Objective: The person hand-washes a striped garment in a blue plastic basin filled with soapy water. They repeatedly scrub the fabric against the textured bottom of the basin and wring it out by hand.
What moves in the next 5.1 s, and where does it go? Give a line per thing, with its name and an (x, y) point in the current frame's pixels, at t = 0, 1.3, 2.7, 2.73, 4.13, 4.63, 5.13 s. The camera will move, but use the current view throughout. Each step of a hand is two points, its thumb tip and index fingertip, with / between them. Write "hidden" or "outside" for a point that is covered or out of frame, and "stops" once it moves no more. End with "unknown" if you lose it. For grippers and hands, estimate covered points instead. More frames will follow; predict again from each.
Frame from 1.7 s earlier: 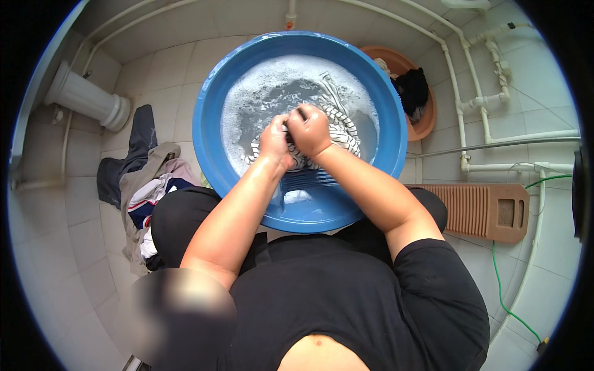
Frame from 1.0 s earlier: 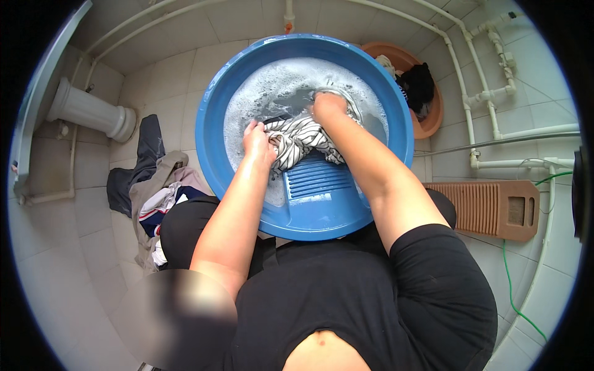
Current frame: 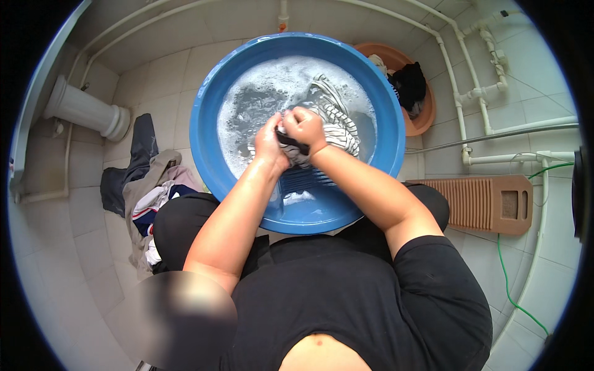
black-and-white striped garment: (325, 130) (312, 130) (308, 139) (305, 135) (309, 130) (296, 129) (303, 140)
left hand: (274, 112)/(285, 118) (255, 111)/(270, 110) (300, 133)/(310, 124) (289, 123)/(304, 115) (299, 126)/(297, 116) (267, 104)/(282, 102) (281, 114)/(293, 118)
right hand: (283, 116)/(288, 124) (253, 156)/(268, 149) (330, 139)/(328, 131) (329, 146)/(326, 134) (321, 101)/(326, 99) (297, 104)/(302, 102) (285, 120)/(291, 127)

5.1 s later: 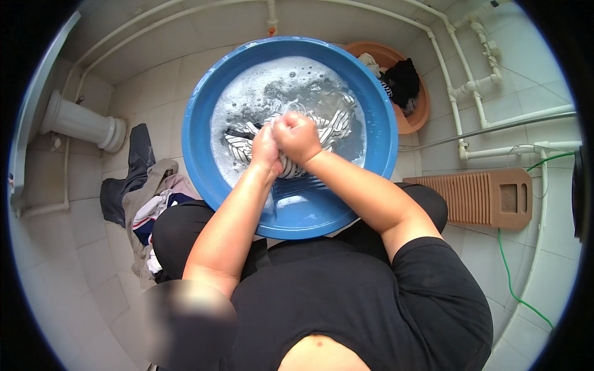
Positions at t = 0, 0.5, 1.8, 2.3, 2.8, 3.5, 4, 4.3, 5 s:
black-and-white striped garment: (292, 146) (296, 134) (297, 143) (299, 132) (293, 134) (296, 131) (302, 131) (295, 133) (299, 130)
left hand: (270, 120)/(282, 124) (268, 125)/(277, 131) (271, 121)/(282, 122) (272, 126)/(282, 130) (273, 126)/(270, 117) (266, 120)/(279, 115) (267, 125)/(281, 129) (265, 115)/(279, 115) (267, 119)/(281, 117)
right hand: (272, 127)/(279, 133) (266, 149)/(273, 154) (275, 129)/(281, 130) (267, 150)/(274, 152) (319, 105)/(329, 108) (260, 169)/(268, 163) (265, 138)/(274, 139) (328, 91)/(338, 93) (255, 168)/(263, 162)

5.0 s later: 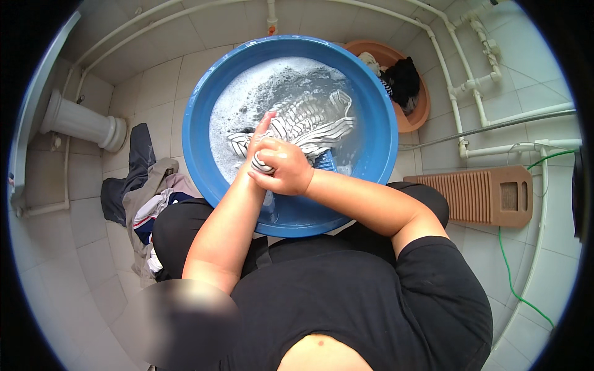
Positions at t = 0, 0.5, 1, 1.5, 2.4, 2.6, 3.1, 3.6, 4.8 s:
black-and-white striped garment: (300, 128) (300, 135) (270, 124) (273, 126) (298, 121) (301, 125) (291, 137) (294, 136) (296, 132)
left hand: (269, 117)/(282, 115) (271, 116)/(299, 128) (218, 101)/(238, 89) (221, 103)/(250, 91) (256, 112)/(265, 115) (266, 120)/(280, 119) (275, 116)/(287, 117) (285, 142)/(280, 112) (260, 120)/(271, 126)
right hand: (256, 165)/(264, 160) (271, 130)/(278, 131) (321, 126)/(323, 123) (297, 137)/(293, 129) (259, 147)/(264, 141) (260, 150)/(270, 144) (291, 109)/(299, 115) (311, 128)/(315, 121) (259, 165)/(267, 157)

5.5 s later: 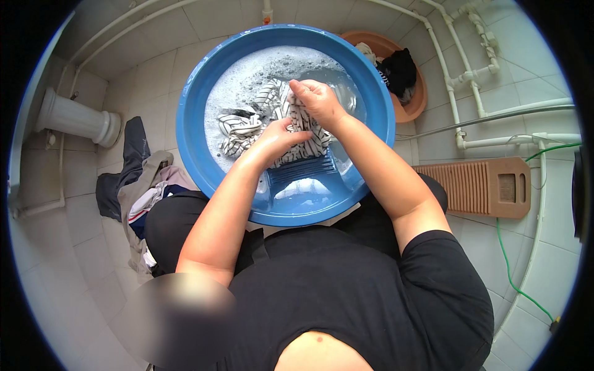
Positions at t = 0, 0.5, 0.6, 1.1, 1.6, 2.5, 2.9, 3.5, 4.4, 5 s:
black-and-white striped garment: (286, 125) (280, 117) (281, 118) (286, 115) (287, 117) (268, 116) (281, 120) (280, 122) (275, 133) (285, 122)
left hand: (309, 130)/(303, 126) (261, 113)/(262, 106) (268, 116)/(262, 106) (250, 99)/(286, 102) (263, 110)/(278, 115) (233, 91)/(252, 85) (268, 107)/(279, 105) (255, 106)/(273, 109) (274, 110)/(287, 112) (270, 107)/(281, 104)
right hand: (296, 84)/(296, 95) (328, 95)/(328, 96) (326, 107)/(332, 107) (253, 161)/(263, 153) (260, 129)/(266, 130) (307, 110)/(301, 109) (321, 113)/(332, 114) (250, 160)/(256, 146) (277, 103)/(283, 105) (309, 100)/(320, 94)

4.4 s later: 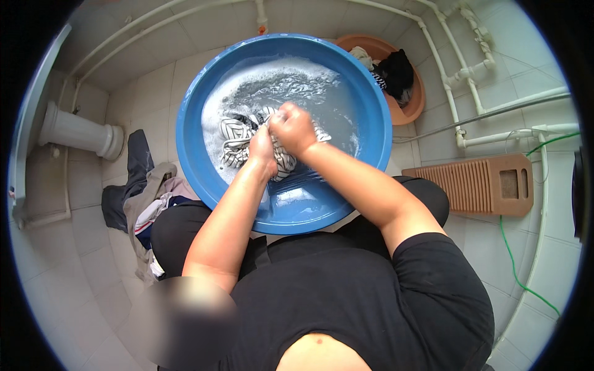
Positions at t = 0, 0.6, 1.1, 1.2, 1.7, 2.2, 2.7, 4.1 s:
black-and-white striped garment: (275, 143) (285, 131) (275, 142) (276, 142) (286, 131) (271, 134) (281, 134) (273, 148)
left hand: (273, 120)/(286, 121) (270, 116)/(280, 113) (257, 118)/(277, 119) (258, 118)/(274, 119) (295, 140)/(281, 130) (250, 114)/(268, 110) (271, 123)/(281, 121) (315, 145)/(311, 147)
right hand: (275, 113)/(281, 114) (308, 108)/(318, 101) (260, 130)/(274, 130) (264, 122)/(275, 125) (308, 99)/(319, 103) (303, 143)/(302, 126) (324, 120)/(334, 120) (320, 107)/(331, 108)

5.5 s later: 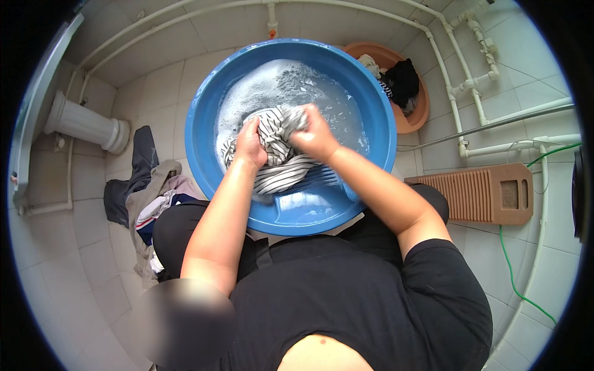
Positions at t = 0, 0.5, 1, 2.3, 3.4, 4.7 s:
black-and-white striped garment: (277, 147) (273, 156) (289, 148) (284, 153) (289, 146) (290, 142)
left hand: (258, 115)/(268, 113) (266, 115)/(278, 119) (269, 120)/(257, 113) (256, 111)/(261, 119) (259, 115)/(259, 111) (247, 116)/(262, 115)
right hand: (290, 131)/(294, 110) (271, 128)/(279, 129) (340, 109)/(346, 96) (283, 123)/(283, 109) (316, 126)/(324, 126) (250, 154)/(265, 149)

